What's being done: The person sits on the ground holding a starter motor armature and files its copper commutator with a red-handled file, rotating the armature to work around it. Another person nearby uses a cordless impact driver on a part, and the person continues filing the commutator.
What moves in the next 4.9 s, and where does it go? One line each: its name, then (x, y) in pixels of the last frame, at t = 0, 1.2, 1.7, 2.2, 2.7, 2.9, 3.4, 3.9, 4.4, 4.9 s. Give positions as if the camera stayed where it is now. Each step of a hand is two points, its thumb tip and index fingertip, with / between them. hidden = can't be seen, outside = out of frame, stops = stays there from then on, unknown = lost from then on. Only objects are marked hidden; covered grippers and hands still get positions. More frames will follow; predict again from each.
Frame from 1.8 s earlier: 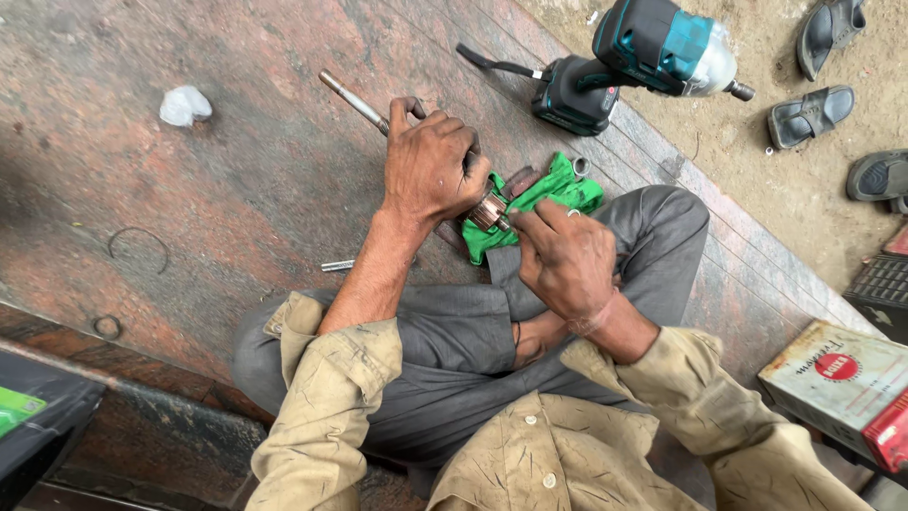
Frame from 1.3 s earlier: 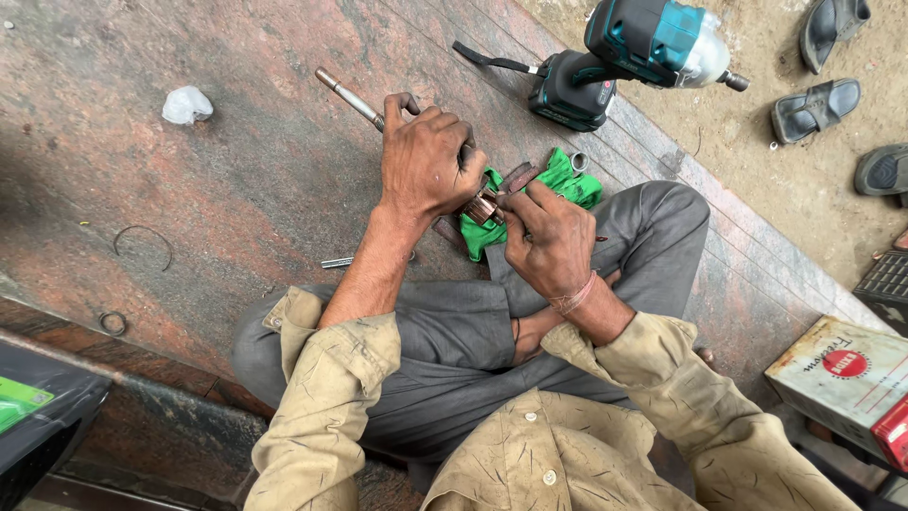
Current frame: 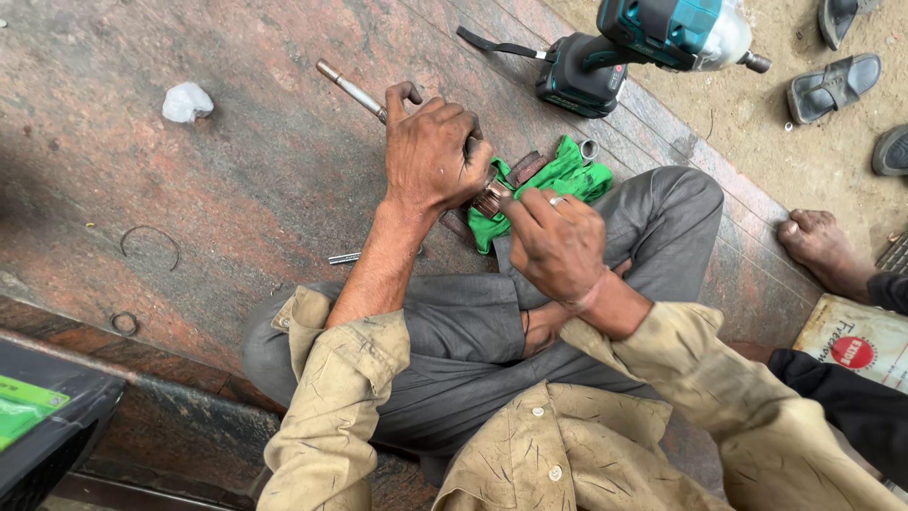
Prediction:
starter motor armature with copper commutator: (421, 148) (423, 147) (423, 148) (424, 145) (422, 141) (419, 129) (421, 135) (421, 146) (412, 150) (414, 150)
thin red file blade: (497, 196) (507, 207) (500, 196) (510, 204) (505, 187) (507, 184) (527, 201) (630, 180) (565, 222) (574, 240)
left hand: (483, 138)/(468, 139) (484, 141)/(470, 143) (484, 140)/(469, 142) (484, 141)/(468, 142) (488, 133)/(465, 124) (491, 131)/(465, 118) (482, 152)/(458, 129) (482, 144)/(455, 136) (483, 157)/(460, 150) (486, 152)/(465, 148)
right hand: (519, 225)/(510, 207) (525, 229)/(513, 208) (518, 217)/(512, 204) (521, 220)/(515, 207) (521, 203)/(517, 187) (519, 194)/(515, 180) (529, 205)/(524, 182) (649, 210)/(630, 179) (531, 218)/(537, 200) (536, 227)/(555, 221)

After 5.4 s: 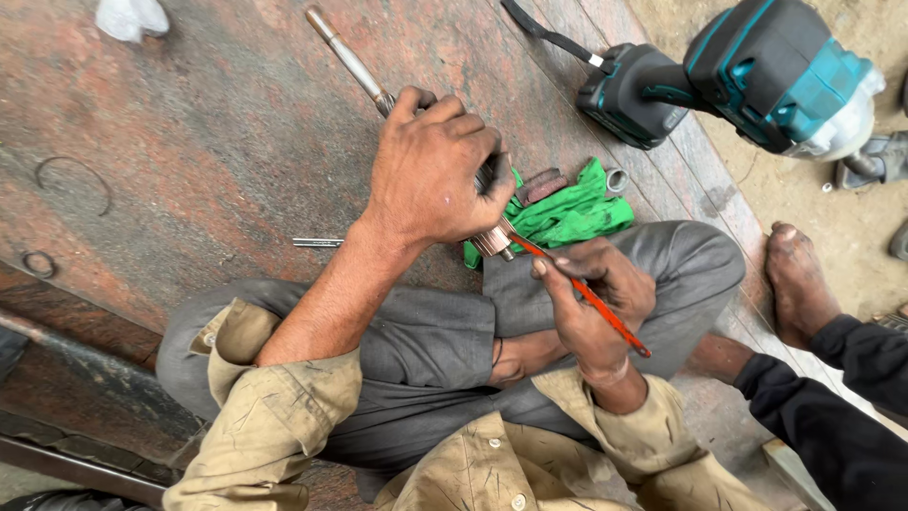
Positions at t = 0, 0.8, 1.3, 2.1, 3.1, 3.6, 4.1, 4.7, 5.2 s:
thin red file blade: (580, 290) (563, 276) (570, 303) (563, 297) (562, 289) (583, 292) (578, 293) (558, 280) (563, 284)
left hand: (503, 175)/(489, 153) (503, 168)/(482, 149) (507, 176)/(481, 155) (509, 169)/(482, 154) (511, 174)/(481, 157) (506, 176)/(480, 158) (511, 175)/(481, 154) (502, 169)/(476, 161) (500, 172)/(472, 159)
right hand: (543, 260)/(571, 271) (529, 250)/(554, 262) (535, 264)/(559, 279) (532, 268)/(557, 282) (533, 263)/(558, 276) (546, 270)/(579, 272) (541, 263)/(571, 276) (527, 247)/(552, 261) (525, 256)/(553, 267)

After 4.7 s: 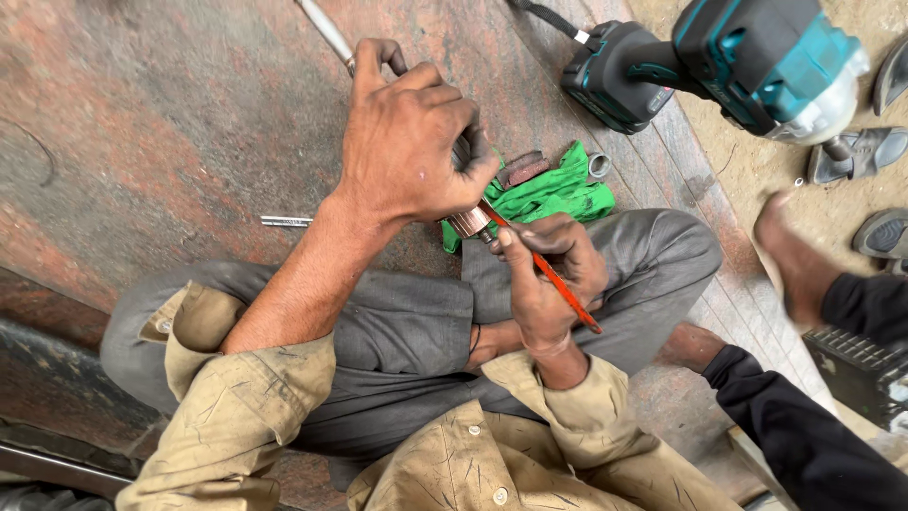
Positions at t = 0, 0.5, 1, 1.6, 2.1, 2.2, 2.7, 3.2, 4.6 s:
thin red file blade: (541, 265) (545, 270) (526, 268) (563, 286) (552, 295) (553, 294) (538, 284) (534, 266) (555, 283)
left hand: (486, 149)/(458, 140) (483, 152)/(454, 138) (484, 155)/(457, 132) (470, 175)/(452, 151) (467, 183)/(452, 151) (465, 177)/(455, 147) (457, 166)/(456, 133) (460, 159)/(461, 127) (471, 154)/(465, 134)
right hand: (510, 231)/(535, 246) (508, 240)/(536, 253) (500, 253)/(519, 260) (520, 263)/(552, 268) (518, 259)/(545, 278) (516, 255)/(543, 274) (507, 244)/(536, 263) (506, 229)/(529, 242) (520, 246)/(550, 264)

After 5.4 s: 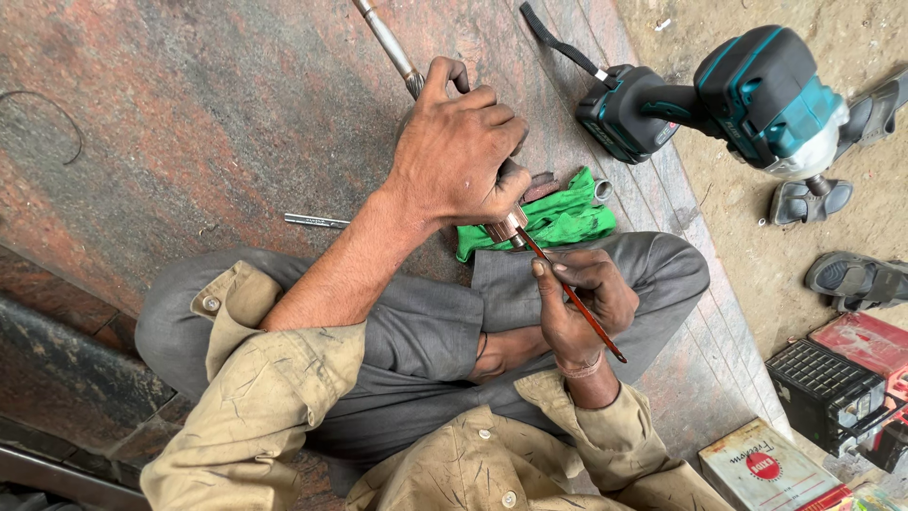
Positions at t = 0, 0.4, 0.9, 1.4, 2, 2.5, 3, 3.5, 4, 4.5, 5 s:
thin red file blade: (572, 295) (564, 283) (564, 285) (559, 286) (530, 257) (511, 259) (531, 271) (555, 304) (549, 299) (552, 301) (578, 306)
left hand: (523, 172)/(501, 146) (521, 168)/(500, 144) (516, 165)/(498, 144) (512, 170)/(493, 146) (498, 162)/(482, 139) (489, 161)/(471, 136) (497, 165)/(478, 149) (509, 166)/(488, 157) stops
right hand: (538, 262)/(565, 277) (529, 252)/(557, 262) (531, 249)/(555, 261) (524, 248)/(553, 264) (508, 244)/(523, 255) (493, 252)/(515, 259) (503, 263)/(526, 269) (523, 266)/(550, 286) (523, 265)/(546, 284) (528, 274)/(551, 290) (540, 276)/(566, 289)

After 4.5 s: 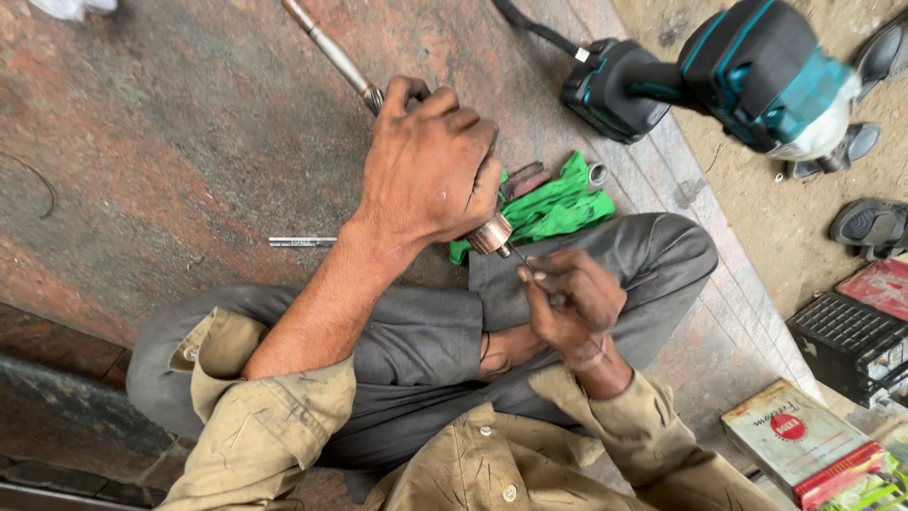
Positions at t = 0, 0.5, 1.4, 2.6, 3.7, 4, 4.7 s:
thin red file blade: (552, 295) (578, 301) (544, 295) (528, 293) (563, 298) stops
right hand: (525, 269)/(549, 284) (536, 272)/(564, 283) (518, 262)/(544, 280) (503, 252)/(525, 270) (526, 257)/(551, 272) stops

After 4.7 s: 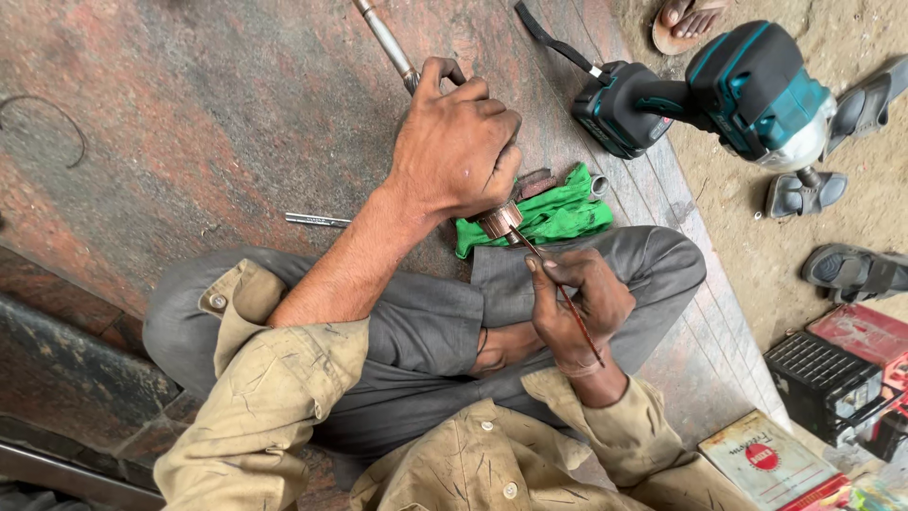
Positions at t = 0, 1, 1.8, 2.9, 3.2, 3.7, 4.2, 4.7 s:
starter motor armature with copper commutator: (438, 121) (436, 120) (439, 122) (429, 96) (438, 104) (446, 114) stops
thin red file blade: (560, 294) (555, 300) (543, 276) (543, 197) (554, 192) (580, 249) (566, 267) (559, 276)
left hand: (508, 151)/(490, 142) (509, 148)/(493, 138) (503, 145)/(488, 137) (500, 93)/(484, 63) (506, 114)/(489, 83) (520, 143)/(500, 116) (522, 144)/(502, 123) (524, 145)/(501, 125)
right hand: (528, 252)/(551, 265) (525, 254)/(545, 271) (523, 254)/(539, 268) (510, 179)/(514, 169) (502, 177)/(511, 163) (524, 214)/(535, 203) (525, 221)/(535, 223) (524, 222)/(533, 227)

